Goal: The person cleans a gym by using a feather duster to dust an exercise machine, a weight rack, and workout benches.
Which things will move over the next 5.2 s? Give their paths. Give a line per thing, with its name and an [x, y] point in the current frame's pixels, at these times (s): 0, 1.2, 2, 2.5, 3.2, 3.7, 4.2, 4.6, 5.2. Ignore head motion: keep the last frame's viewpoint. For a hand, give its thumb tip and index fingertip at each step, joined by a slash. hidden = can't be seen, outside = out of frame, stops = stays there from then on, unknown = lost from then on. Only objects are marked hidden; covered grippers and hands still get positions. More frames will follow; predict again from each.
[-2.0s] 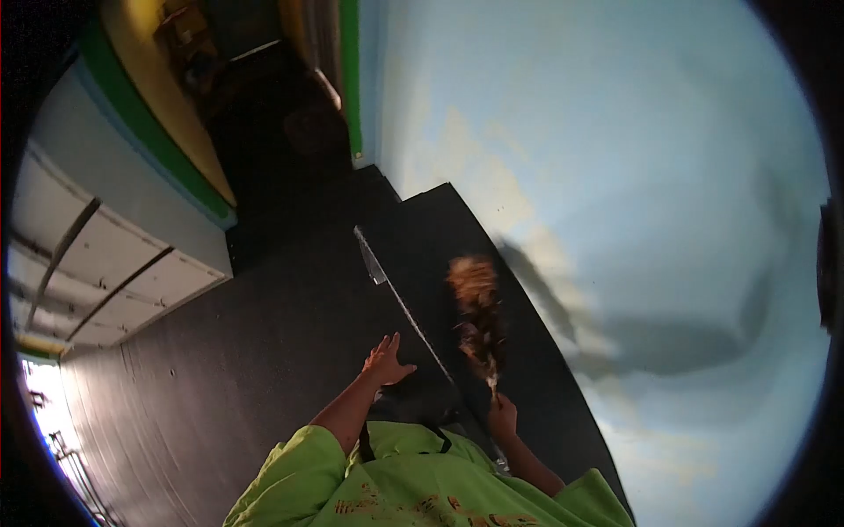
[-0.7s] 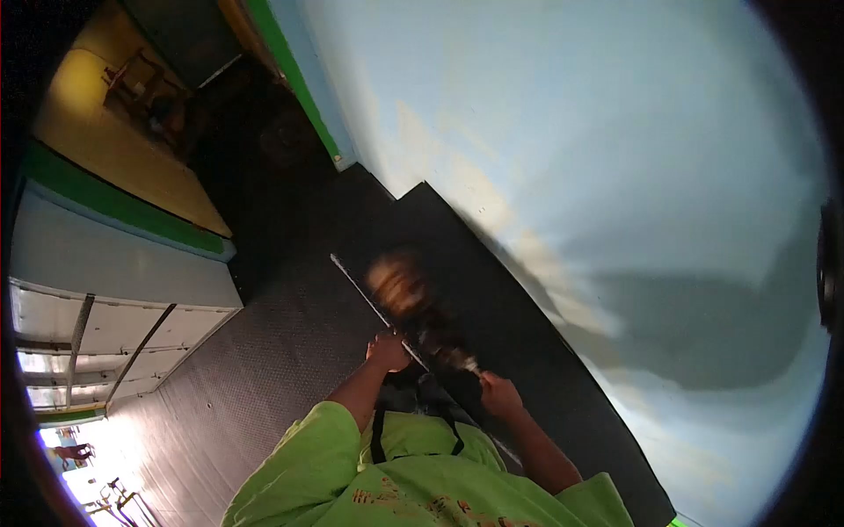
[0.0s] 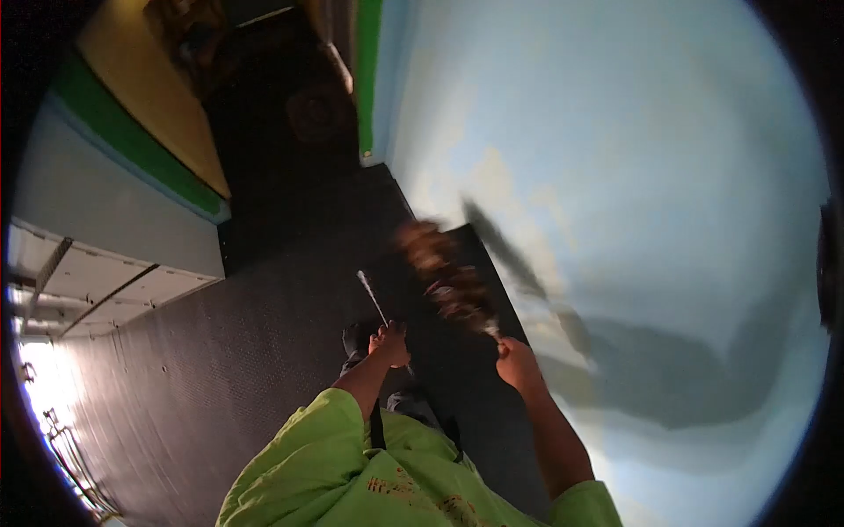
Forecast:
brown feather duster: [450, 278] [413, 209] [393, 214] [352, 254] [338, 282] [361, 288] [363, 332] [302, 336] [362, 370]
left hand: [408, 358]/[402, 324] [381, 291]/[376, 267] [378, 263]/[373, 263] [378, 263]/[372, 262] [326, 338]/[322, 335] [362, 356]/[351, 342] [326, 397]/[316, 385] [298, 392]/[293, 377] [297, 355]/[291, 338]
right hand: [500, 351]/[499, 349] [446, 218]/[453, 221] [410, 221]/[417, 222] [385, 242]/[391, 242] [361, 360]/[366, 354] [385, 344]/[387, 344] [373, 376]/[375, 379] [318, 412]/[320, 411] [322, 421]/[321, 418]

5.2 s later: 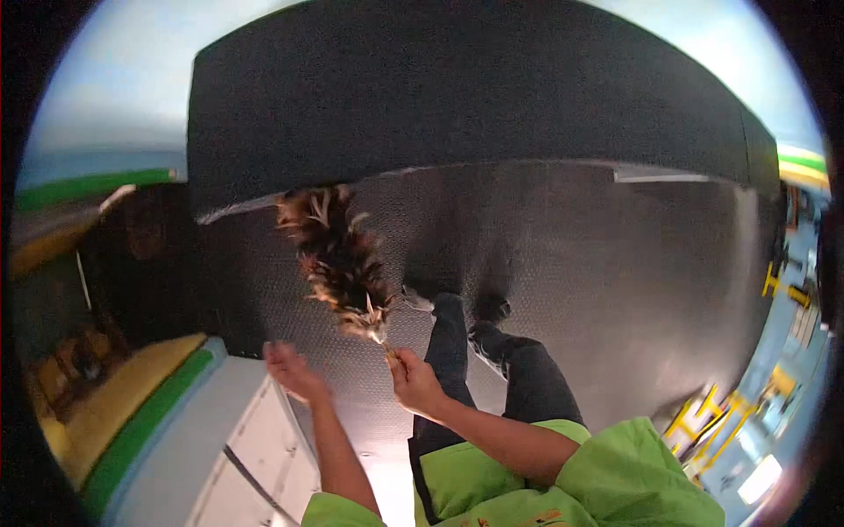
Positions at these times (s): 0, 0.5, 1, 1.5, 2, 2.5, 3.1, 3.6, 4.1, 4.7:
brown feather duster: [338, 261] [421, 292] [433, 213] [557, 179] [606, 205] [676, 208] [686, 220] [678, 230] [713, 226] [683, 240]
left hand: [288, 348]/[271, 343] [501, 185]/[478, 135] [577, 177]/[584, 124] [590, 177]/[586, 132] [670, 189]/[674, 151] [661, 171]/[659, 138] [641, 150]/[654, 137] [714, 217]/[721, 206] [711, 214]/[724, 208] [724, 206]/[729, 206]
right hand: [392, 361]/[391, 356] [449, 378]/[439, 378] [388, 336]/[377, 337] [501, 292]/[488, 287] [579, 287]/[567, 282] [658, 263]/[652, 255] [667, 257]/[662, 249] [666, 228]/[661, 222] [688, 262]/[683, 255] [677, 265]/[670, 264]

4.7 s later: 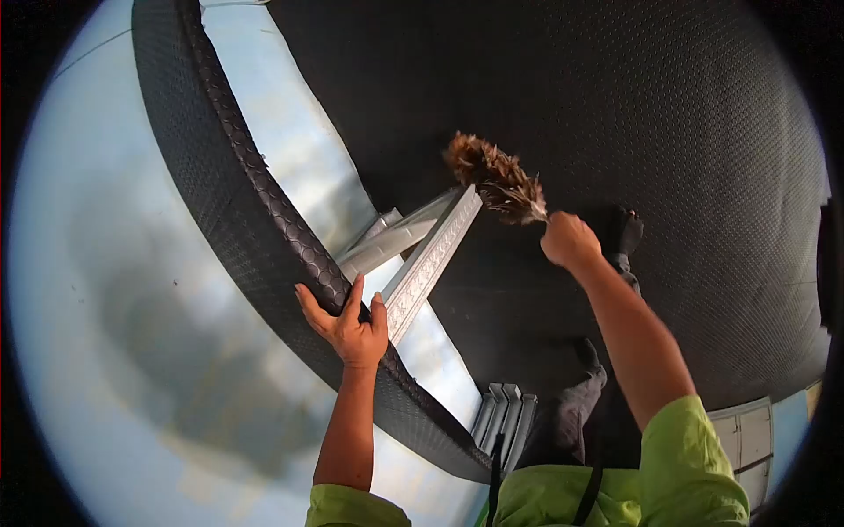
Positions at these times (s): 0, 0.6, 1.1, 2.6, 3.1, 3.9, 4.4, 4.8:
brown feather duster: [498, 179] [507, 235] [486, 211] [199, 105] outside outside hidden hidden
left hand: [375, 299]/[358, 278] [373, 300]/[358, 279] [370, 301]/[332, 275] [158, 89]/[163, 91] outside/[149, 4] unknown
right hand: [557, 238]/[558, 237] [563, 263]/[561, 260] [571, 288]/[574, 282] [161, 216]/[180, 235] [144, 54]/[155, 70] unknown

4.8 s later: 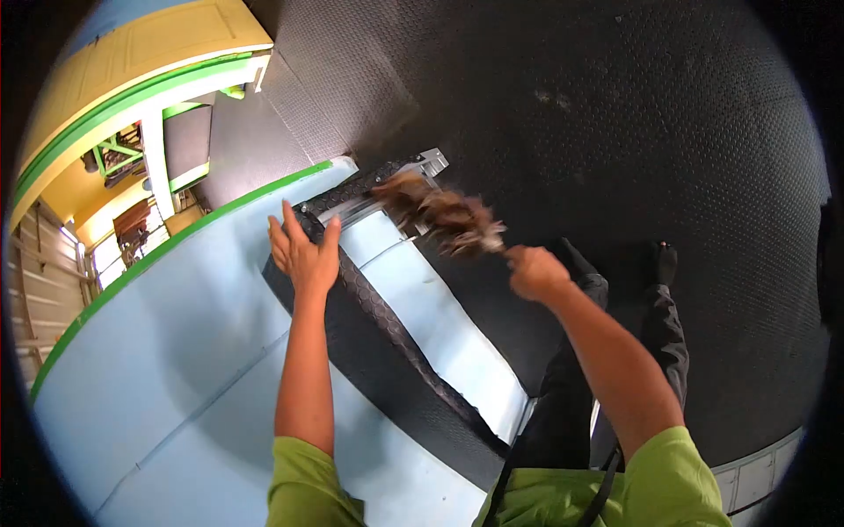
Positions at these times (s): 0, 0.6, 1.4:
brown feather duster: [442, 213] [344, 199] [482, 217]
left hand: [341, 227]/[288, 208] [341, 214]/[311, 193] [341, 216]/[332, 212]
right hand: [517, 270]/[514, 265] [446, 263]/[442, 252] [522, 301]/[524, 302]

